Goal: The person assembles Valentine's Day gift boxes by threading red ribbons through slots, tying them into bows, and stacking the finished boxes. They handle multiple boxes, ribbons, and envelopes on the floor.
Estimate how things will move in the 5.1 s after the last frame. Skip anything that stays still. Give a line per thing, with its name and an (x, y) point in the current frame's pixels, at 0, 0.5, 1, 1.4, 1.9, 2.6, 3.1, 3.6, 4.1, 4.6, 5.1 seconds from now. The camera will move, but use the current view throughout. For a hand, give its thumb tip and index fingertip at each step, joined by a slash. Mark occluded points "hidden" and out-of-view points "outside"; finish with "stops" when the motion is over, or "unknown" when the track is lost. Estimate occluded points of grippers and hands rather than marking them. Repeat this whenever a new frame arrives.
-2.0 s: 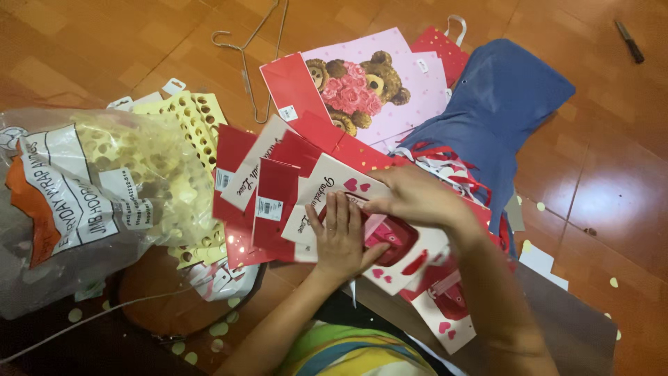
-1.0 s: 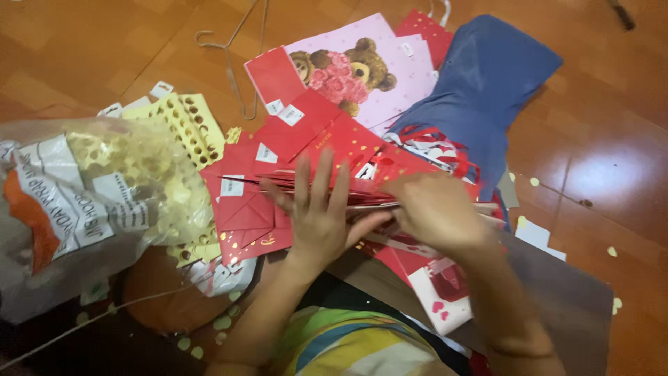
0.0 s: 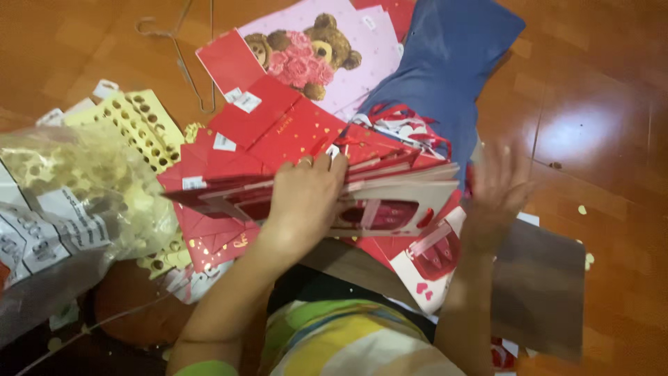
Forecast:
stack of red and white gift bags: (334, 196) (311, 210) (336, 194) (352, 196) (349, 196) (353, 206) (356, 208) (358, 212) (290, 140) (273, 193) (264, 191)
pile of red gift bags with gold hearts: (256, 157) (256, 157) (256, 157) (256, 157) (256, 157) (249, 170) (257, 166) (245, 178) (210, 207) (187, 168) (195, 122)
left hand: (343, 209)/(335, 171) (340, 203)/(344, 187) (384, 193)/(381, 170) (312, 197)/(286, 176) (292, 192)/(233, 154) (275, 158)/(275, 122) (305, 161)/(306, 152) (297, 206)/(297, 182) (295, 230)/(292, 216) (172, 193)/(186, 187) (211, 210)/(193, 185)
right hand: (510, 175)/(505, 137) (377, 202)/(408, 137) (395, 195)/(418, 142) (411, 191)/(421, 174) (390, 186)/(428, 128) (358, 222)/(354, 210) (363, 226)/(353, 210) (383, 213)/(372, 182) (288, 119)/(275, 102) (270, 171)/(263, 155) (258, 165)/(253, 145)

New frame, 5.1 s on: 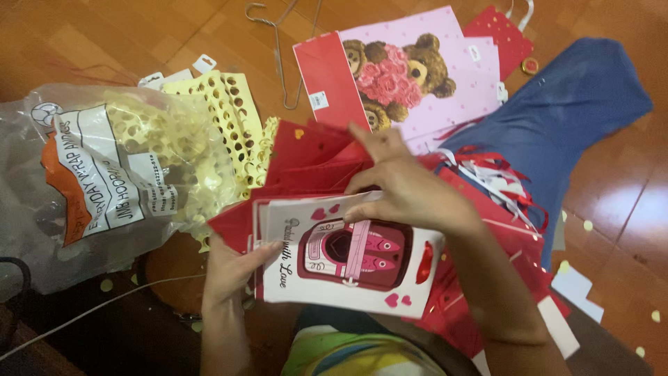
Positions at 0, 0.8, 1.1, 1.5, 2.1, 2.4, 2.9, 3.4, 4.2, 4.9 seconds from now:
stack of red and white gift bags: (342, 245) (379, 243) (374, 240) (386, 252) (376, 243) (376, 247) (370, 250) (380, 248) (377, 236) (379, 249)
left hand: (278, 245)/(264, 212) (333, 295)/(371, 204) (374, 253)/(380, 213) (377, 268)/(393, 239) (401, 271)/(403, 231) (395, 270)/(404, 256) (401, 287)/(404, 246) (414, 271)/(420, 229) (423, 271)/(414, 223) (408, 239)/(421, 204)
right hand: (349, 224)/(346, 196) (386, 279)/(402, 196) (401, 272)/(406, 219) (429, 282)/(440, 259) (530, 236)/(496, 188) (463, 232)/(448, 208) (455, 242)/(436, 237) (490, 325)/(487, 224) (266, 218)/(257, 205) (342, 249)/(336, 188)

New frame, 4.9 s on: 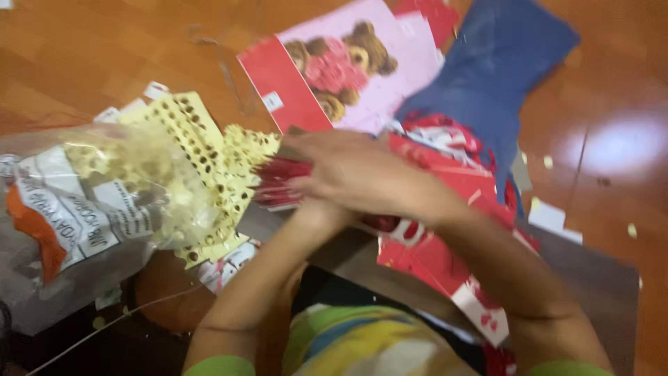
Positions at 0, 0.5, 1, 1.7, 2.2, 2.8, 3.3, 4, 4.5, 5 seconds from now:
stack of red and white gift bags: (339, 193) (353, 189) (327, 211) (340, 194) stops
white Packed with Love gift bag: (480, 287) (480, 287) (483, 266) (481, 256) (479, 251) (484, 237) stops
red ribbon with heart tag: hidden hidden hidden hidden hidden (496, 155) (502, 206) (485, 202) (473, 193) (487, 217)
white plastic hang tab: hidden hidden hidden hidden hidden hidden (497, 220) (495, 224) (488, 227) (496, 239)
small bunch of red gift bags: (417, 261) (417, 261) (440, 251) (485, 237) (517, 247) stops
left hand: (373, 189)/(377, 154) (375, 199)/(375, 172) (330, 185)/(317, 165) (475, 248)/(495, 229) (468, 195)/(477, 184) (463, 201)/(466, 188) (482, 199)/(481, 201) (499, 222)/(507, 211) (492, 196)/(487, 197) (500, 203)/(496, 206)
right hand: (297, 188)/(283, 139) (448, 251)/(476, 189) (416, 259)/(433, 205) (404, 257)/(427, 203) (441, 249)/(438, 242) (502, 157)/(500, 156) (518, 214)/(515, 209) (511, 225)/(497, 217) (495, 232)/(491, 220) (493, 236)/(481, 231)

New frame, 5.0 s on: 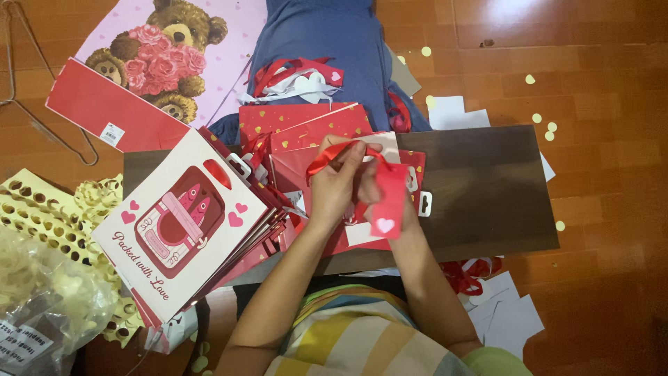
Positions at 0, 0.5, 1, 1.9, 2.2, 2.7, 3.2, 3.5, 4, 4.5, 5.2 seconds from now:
red ribbon with heart tag: (360, 159) (348, 163) (352, 167) (363, 171) (379, 178) (371, 182) (376, 182) (372, 189) (371, 205) stops
white plastic hang tab: (384, 171) (399, 177) (396, 191) (397, 194) (399, 190) (401, 183) (404, 176) (404, 176) (403, 177) (398, 178) (395, 181)
left hand: (357, 143)/(358, 146) (363, 147)/(357, 145) (365, 153)/(363, 150) (370, 169)/(374, 160) (375, 188)/(375, 172) (373, 196)/(374, 193) (381, 185)/(376, 177) (375, 139)/(382, 136) (386, 163)/(391, 178) (383, 171)/(382, 183) (383, 165)/(382, 181)
right hand: (379, 170)/(367, 171) (375, 186)/(364, 189) (373, 185)/(373, 178) (374, 181)/(381, 176) (389, 173)/(390, 168) (383, 166)/(381, 158) (381, 193)/(387, 182) (374, 207)/(378, 194) (408, 177)/(409, 160) (403, 172)/(398, 155) (402, 161)/(394, 152)

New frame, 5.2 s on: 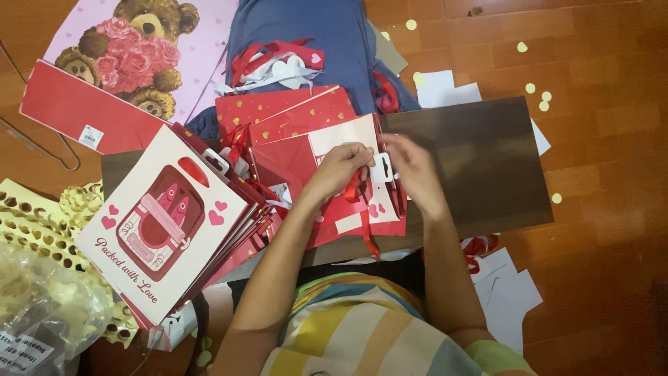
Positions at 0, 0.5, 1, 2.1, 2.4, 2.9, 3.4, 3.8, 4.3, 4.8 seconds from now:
red ribbon with heart tag: (357, 190) (356, 186) (361, 185) (364, 177) (375, 171) (364, 171) (361, 170) (362, 168) (360, 166) (370, 164)
white plastic hang tab: (382, 167) (385, 165) (387, 164) (387, 160) (387, 160) (387, 160) (391, 161) (390, 160) (384, 164) (391, 155)
left hand: (370, 152)/(369, 168) (365, 140)/(371, 164) (367, 151)/(370, 159) (348, 165)/(348, 153) (362, 186)/(358, 176) (384, 195)/(388, 181) (378, 186)/(375, 177) (378, 184)/(374, 176) (381, 187)/(374, 181) (362, 169)/(361, 166)
right hand: (388, 146)/(379, 137) (397, 144)/(389, 141) (422, 134)/(413, 132) (381, 201)/(381, 194) (407, 188)/(406, 181) (394, 189)/(394, 183) (406, 180)/(406, 172) (406, 177)/(405, 165) (390, 189)/(389, 182) (448, 163)/(439, 162)

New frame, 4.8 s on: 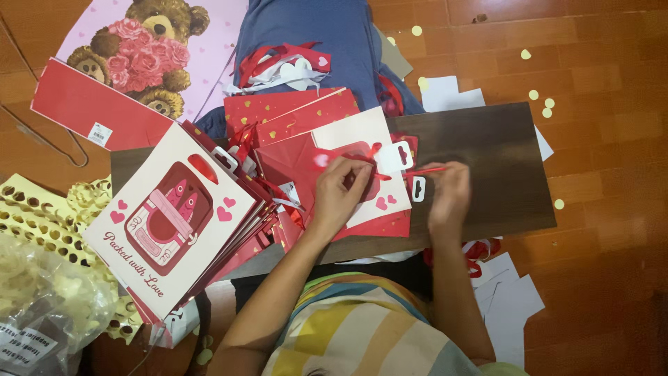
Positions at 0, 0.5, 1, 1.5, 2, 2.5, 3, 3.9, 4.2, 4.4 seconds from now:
white Packed with Love gift bag: (334, 175) (336, 176) (333, 176) (324, 181) (333, 184) (384, 167) (406, 140) (336, 160) (335, 163) (323, 168)
red ribbon with heart tag: (376, 165) (384, 168) (379, 171) (374, 167) (382, 171) (393, 175) (430, 151) hidden hidden hidden
left hand: (368, 170)/(367, 167) (374, 176)/(373, 173) (385, 190)/(378, 160) (380, 192)/(367, 150) (380, 195)/(372, 162) (402, 208)/(425, 154) (387, 156)/(402, 126) (393, 160)/(396, 148) (379, 161)/(381, 153) (370, 163)/(370, 155)
right hand: (453, 166)/(444, 164) (452, 160)/(442, 149) (394, 185)/(404, 154) (376, 177)/(385, 135) (383, 177)/(378, 154) (413, 221)/(394, 214) (410, 245)/(419, 186) (386, 180)/(389, 157) (384, 175)/(416, 135) (373, 168)/(398, 130)

